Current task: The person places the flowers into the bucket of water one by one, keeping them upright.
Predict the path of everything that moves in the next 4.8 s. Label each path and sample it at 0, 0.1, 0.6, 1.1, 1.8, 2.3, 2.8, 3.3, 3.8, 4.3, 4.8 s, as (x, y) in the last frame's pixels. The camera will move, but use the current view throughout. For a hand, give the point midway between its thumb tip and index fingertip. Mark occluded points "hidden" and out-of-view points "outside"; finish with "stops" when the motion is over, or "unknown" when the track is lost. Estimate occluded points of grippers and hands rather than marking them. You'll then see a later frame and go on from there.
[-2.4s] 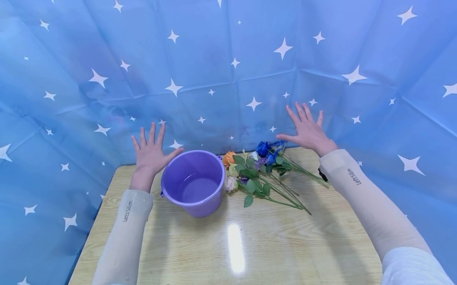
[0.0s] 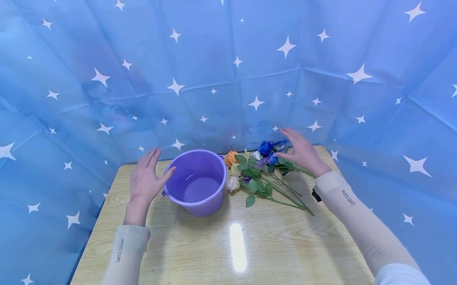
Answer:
left hand: (172, 158) (172, 159) (172, 166) (173, 172) (173, 182) (174, 187) stops
right hand: (282, 142) (282, 144) (280, 151) (277, 157) (273, 164) (274, 174) (276, 184) (276, 189) (277, 195) (278, 199) (278, 200)

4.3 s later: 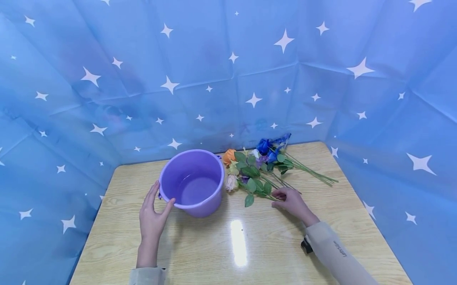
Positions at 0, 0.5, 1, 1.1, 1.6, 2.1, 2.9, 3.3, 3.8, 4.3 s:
pale pink rose: (253, 192) (253, 192) (253, 192) (253, 192) (253, 192) (253, 192) (250, 194) (250, 190) (248, 179) (248, 174)
right hand: (278, 199) (277, 200) (279, 200) (279, 200) (280, 202) (280, 202) (277, 204) (278, 197) (276, 192) (276, 188)

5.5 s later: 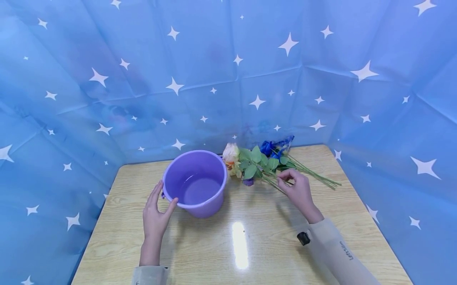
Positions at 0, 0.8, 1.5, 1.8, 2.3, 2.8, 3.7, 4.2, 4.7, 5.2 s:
pale pink rose: (254, 164) (249, 155) (222, 151) (203, 149) (174, 142) (160, 149) (170, 159) (170, 165) (170, 171) (181, 176)
right hand: (285, 179) (278, 171) (251, 167) (235, 165) (207, 157) (191, 165) (195, 176) (195, 180) (196, 186) (198, 188)

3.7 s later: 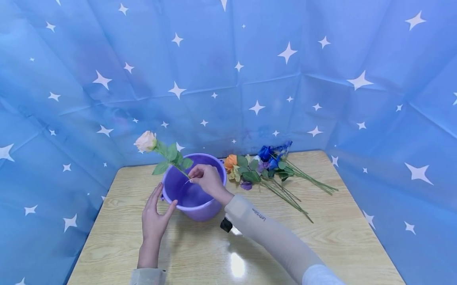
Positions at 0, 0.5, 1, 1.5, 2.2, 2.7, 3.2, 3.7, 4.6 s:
pale pink rose: (171, 161) (170, 167) (170, 173) (181, 178) stops
right hand: (195, 179) (195, 182) (195, 188) (198, 191) (193, 185) (196, 175) (208, 166) (220, 159) (247, 156)

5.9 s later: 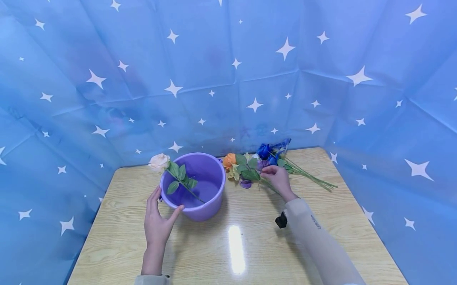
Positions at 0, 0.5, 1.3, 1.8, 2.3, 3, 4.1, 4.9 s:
orange rose: (250, 173) (250, 173) (250, 173) (249, 170) (248, 166) (244, 158) (234, 146) (210, 135)
left hand: (176, 198) (176, 197) (176, 197) (176, 197) (176, 197) (176, 198) (177, 200) (185, 204)
right hand: (267, 173) (269, 179) (266, 182) (266, 180) (266, 176) (264, 170) (252, 157) (231, 145)

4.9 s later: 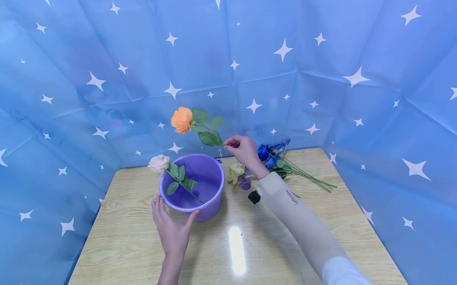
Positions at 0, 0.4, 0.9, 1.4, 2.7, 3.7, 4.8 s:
orange rose: (208, 135) (192, 136) (172, 135) (159, 135) (165, 147) (173, 156) (176, 158)
right hand: (230, 146) (216, 144) (198, 143) (186, 144) (189, 157) (194, 167) (195, 169)

